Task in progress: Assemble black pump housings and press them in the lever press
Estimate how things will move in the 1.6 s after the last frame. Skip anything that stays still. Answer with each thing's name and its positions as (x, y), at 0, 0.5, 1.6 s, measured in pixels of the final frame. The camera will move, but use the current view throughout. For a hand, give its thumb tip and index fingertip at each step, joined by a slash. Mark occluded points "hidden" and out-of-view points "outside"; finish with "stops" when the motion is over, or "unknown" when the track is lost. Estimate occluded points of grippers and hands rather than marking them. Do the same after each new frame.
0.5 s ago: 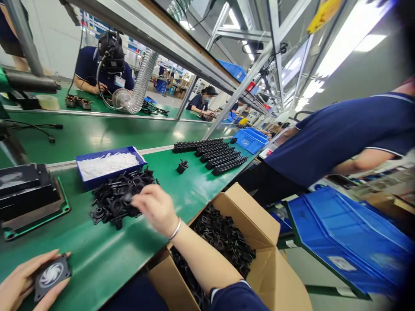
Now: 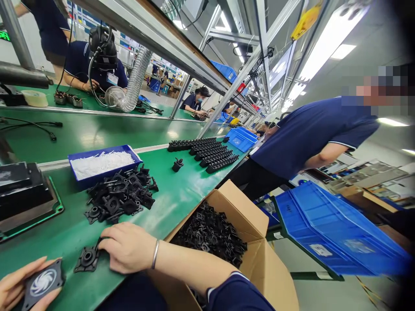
black pump housing with white impeller: hidden (47, 290) (37, 301)
black square pump cover: (88, 257) (89, 260) (42, 292)
right hand: (103, 260)/(98, 246) (76, 277)/(83, 257) outside/(32, 297)

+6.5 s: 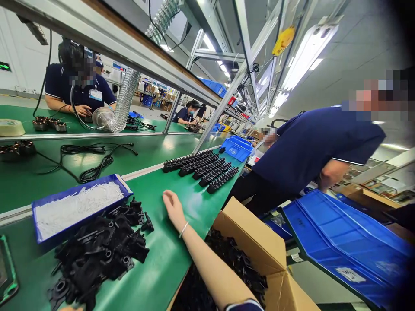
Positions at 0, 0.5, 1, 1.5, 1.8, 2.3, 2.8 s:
black square pump cover: hidden (141, 219) (113, 275) outside outside outside outside
right hand: (163, 196)/(164, 190) (142, 218)/(139, 215) unknown

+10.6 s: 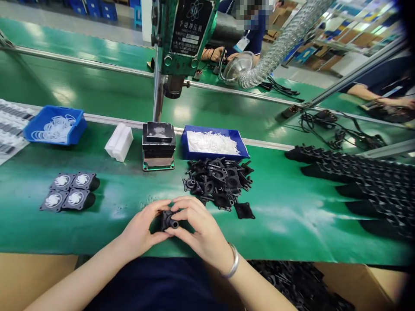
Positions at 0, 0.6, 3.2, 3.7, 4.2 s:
black pump housing with white impeller: (162, 221) (163, 221) (331, 197) (364, 183) hidden
black square pump cover: (170, 221) (169, 221) (338, 193) (369, 179) hidden
right hand: (168, 229)/(172, 223) (165, 231)/(170, 223) (336, 187)/(341, 189) (361, 177)/(374, 181) (298, 186)/(298, 185)

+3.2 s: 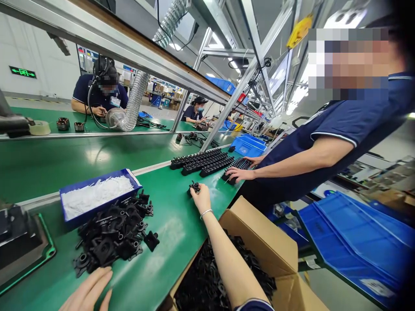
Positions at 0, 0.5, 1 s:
black pump housing with white impeller: (195, 190) (204, 172) hidden
black square pump cover: (195, 186) (204, 169) hidden
right hand: (192, 183)/(195, 183) (201, 170)/(205, 169) (180, 193)/(181, 191)

